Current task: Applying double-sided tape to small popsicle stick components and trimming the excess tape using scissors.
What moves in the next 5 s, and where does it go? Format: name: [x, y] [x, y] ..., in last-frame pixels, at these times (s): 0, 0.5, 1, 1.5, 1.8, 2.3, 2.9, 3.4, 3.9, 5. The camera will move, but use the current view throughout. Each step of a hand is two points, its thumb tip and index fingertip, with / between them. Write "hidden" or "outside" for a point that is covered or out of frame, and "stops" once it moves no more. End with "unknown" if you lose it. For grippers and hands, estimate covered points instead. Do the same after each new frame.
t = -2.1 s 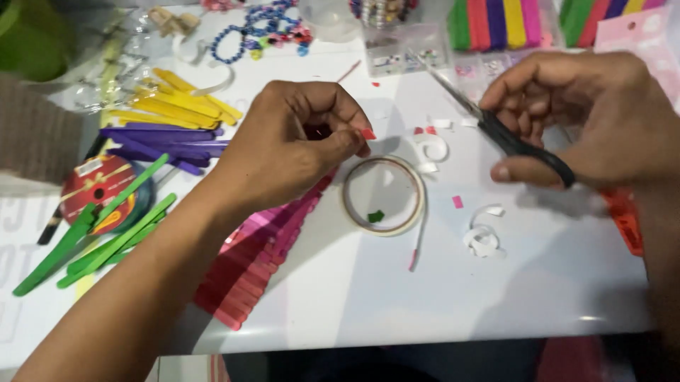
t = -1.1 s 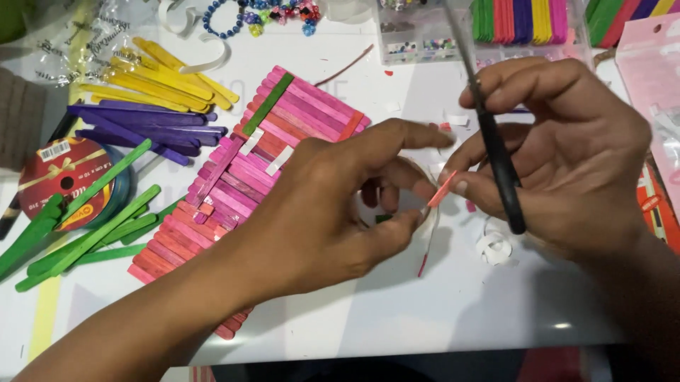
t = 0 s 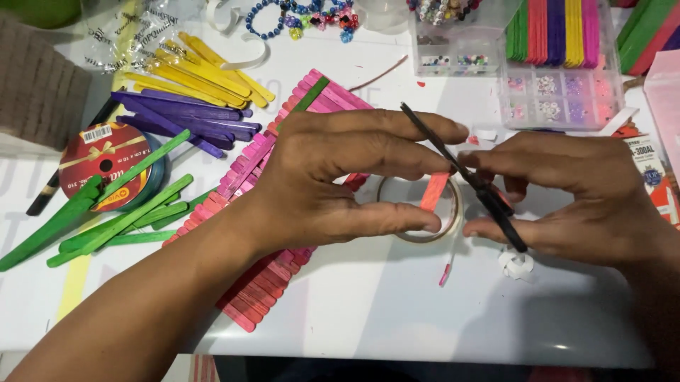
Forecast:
black-handled scissors: [475, 186] [467, 175] [547, 225] [554, 166] [575, 190] [519, 224] [483, 241] [481, 247] [480, 253] [477, 256]
short red popsicle stick segment: [435, 191] [426, 190] [389, 159] [429, 270] [441, 305] [390, 173] [419, 217] [420, 218] [422, 221] [421, 228]
left hand: [442, 228]/[444, 168] [436, 225]/[435, 167] [393, 196]/[398, 135] [421, 305]/[444, 264] [434, 341]/[452, 310] [391, 204]/[406, 158] [425, 235]/[436, 199] [422, 243]/[442, 195] [425, 244]/[445, 195] [421, 245]/[442, 210]
right hand: [465, 233]/[468, 162] [471, 219]/[471, 166] [635, 286]/[525, 266] [570, 278]/[493, 194] [525, 262]/[483, 254] [560, 322]/[502, 237] [505, 339]/[468, 240] [497, 340]/[474, 251] [505, 354]/[471, 252] [520, 356]/[473, 263]

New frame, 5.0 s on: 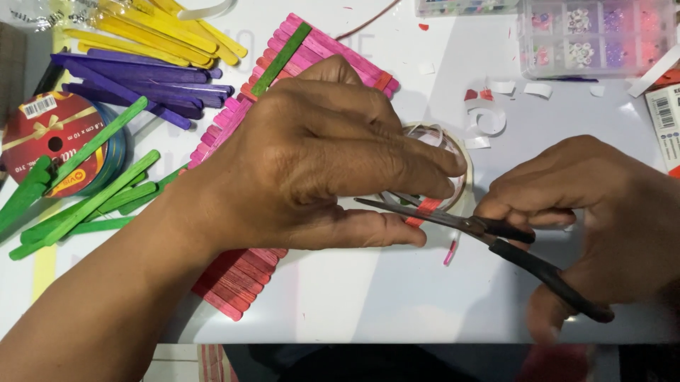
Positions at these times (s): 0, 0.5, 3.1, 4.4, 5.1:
black-handled scissors: [489, 233] [487, 234] [536, 87] [537, 99] [537, 99]
tiny red stick square: hidden hidden [437, 188] [456, 174] [484, 201]
left hand: [423, 236]/[450, 187] [422, 240]/[448, 190] outside [387, 205]/[386, 245] [469, 280]/[416, 266]
right hand: [537, 346]/[485, 241] [530, 347]/[495, 246] [537, 155]/[552, 138] [459, 176]/[440, 163] [473, 186]/[477, 186]

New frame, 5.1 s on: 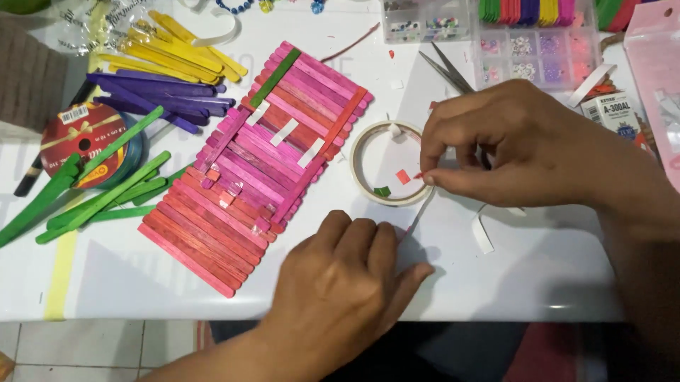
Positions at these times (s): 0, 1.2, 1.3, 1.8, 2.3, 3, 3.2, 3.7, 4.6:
white double-sided tape roll: [392, 162] [387, 163] [387, 169] [405, 172] [388, 167] [410, 176] [412, 168] [412, 166] [417, 163]
tiny red stick square: [420, 175] [406, 129] [401, 132] [408, 191] [416, 250] [415, 291] [422, 289] [432, 239] hidden
left hand: [427, 255]/[383, 244] [382, 232]/[355, 200] [384, 214]/[357, 184] [401, 226]/[432, 228] [381, 226]/[429, 222] [420, 250]/[449, 236] [412, 246]/[451, 227] [420, 250]/[450, 217] [394, 254]/[460, 216]
right hand: [429, 176]/[432, 176] [405, 116]/[413, 122] [403, 119]/[409, 125] [443, 141]/[451, 136] [439, 248]/[435, 249] [443, 273]/[433, 280] [440, 287]/[440, 287] [462, 237]/[463, 245] [449, 230]/[456, 228]

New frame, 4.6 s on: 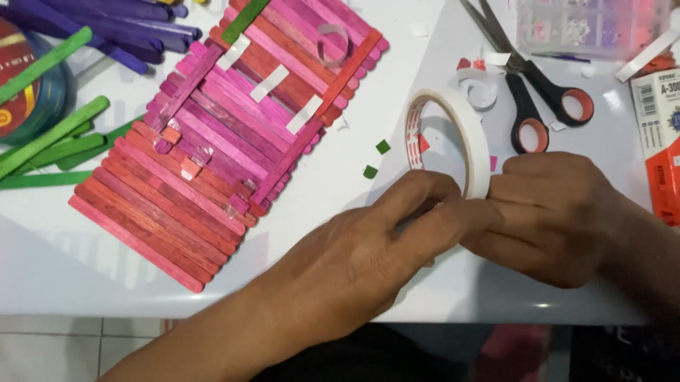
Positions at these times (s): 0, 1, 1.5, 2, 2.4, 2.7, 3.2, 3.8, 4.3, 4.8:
left hand: [400, 254]/[494, 219] [387, 246]/[485, 217] [398, 254]/[496, 219] [412, 253]/[495, 212] [417, 248]/[491, 213] [424, 253]/[502, 203] [424, 252]/[500, 201] [427, 252]/[502, 202] [424, 250]/[498, 201] [414, 255]/[496, 202]
right hand: [465, 226]/[472, 224] [463, 230]/[458, 226] [453, 233]/[448, 220] [454, 223]/[464, 228] [446, 237]/[445, 229] [449, 237]/[498, 250] [451, 225]/[499, 243] [464, 237]/[513, 238] [456, 222]/[489, 235] [448, 226]/[490, 240]

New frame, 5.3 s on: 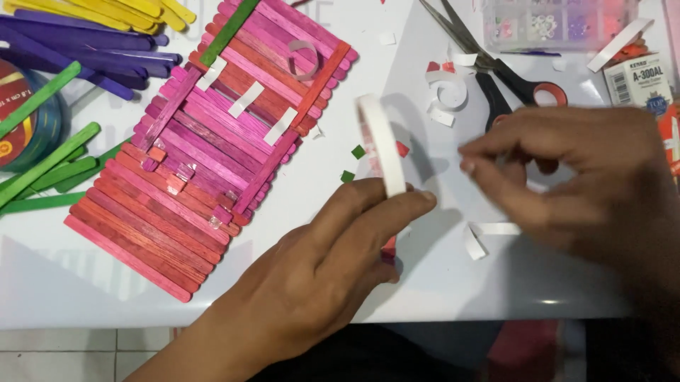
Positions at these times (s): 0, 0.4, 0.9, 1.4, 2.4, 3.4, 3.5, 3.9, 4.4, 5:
white double-sided tape roll: [380, 149] [370, 150] [369, 138] [401, 158] [440, 197] [407, 164] [407, 163] [412, 165] [411, 162] [415, 155]
tiny red stick square: [389, 245] [383, 246] [384, 238] [398, 268] [386, 299] [389, 283] hidden hidden hidden hidden
tiny red stick square: [402, 150] [398, 145] [418, 156] [443, 169] hidden hidden hidden hidden hidden hidden
left hand: [390, 255]/[418, 200] [386, 268]/[415, 203] [380, 267]/[410, 186] [393, 240]/[422, 223] [398, 268]/[457, 265] [391, 245]/[430, 208] [373, 244]/[430, 208] [401, 274]/[431, 214] [402, 280]/[428, 203] [404, 284]/[424, 185]
right hand: [458, 154]/[462, 149] [421, 142]/[401, 143] [437, 179]/[432, 180] [443, 173]/[448, 172] [450, 143]/[459, 179] [453, 256]/[461, 263] [452, 256]/[456, 260] [454, 252]/[465, 257] [433, 281]/[421, 278] [418, 257]/[412, 262]

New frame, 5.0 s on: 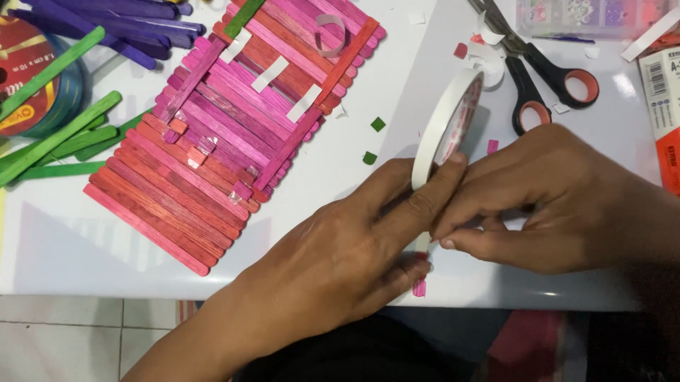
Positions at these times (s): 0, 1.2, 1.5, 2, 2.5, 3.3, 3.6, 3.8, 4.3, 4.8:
white double-sided tape roll: [446, 132] [448, 131] [449, 129] [450, 128] [450, 128] [453, 130] [452, 130] [449, 130] [450, 134] [491, 205]
left hand: [425, 264]/[456, 160] [437, 261]/[464, 163] [442, 257]/[465, 163] [442, 259]/[463, 162] [443, 258]/[463, 163] [439, 253]/[464, 163] [435, 261]/[461, 164] [435, 261]/[461, 165] [441, 273]/[469, 169] [457, 287]/[514, 256]
right hand: [442, 236]/[437, 240] [433, 246]/[437, 257] [439, 259]/[447, 271] [436, 260]/[447, 274] [437, 261]/[445, 276] [440, 259]/[475, 265] [439, 235]/[486, 245] [435, 245]/[475, 256] [521, 208]/[545, 207] [478, 99]/[468, 85]

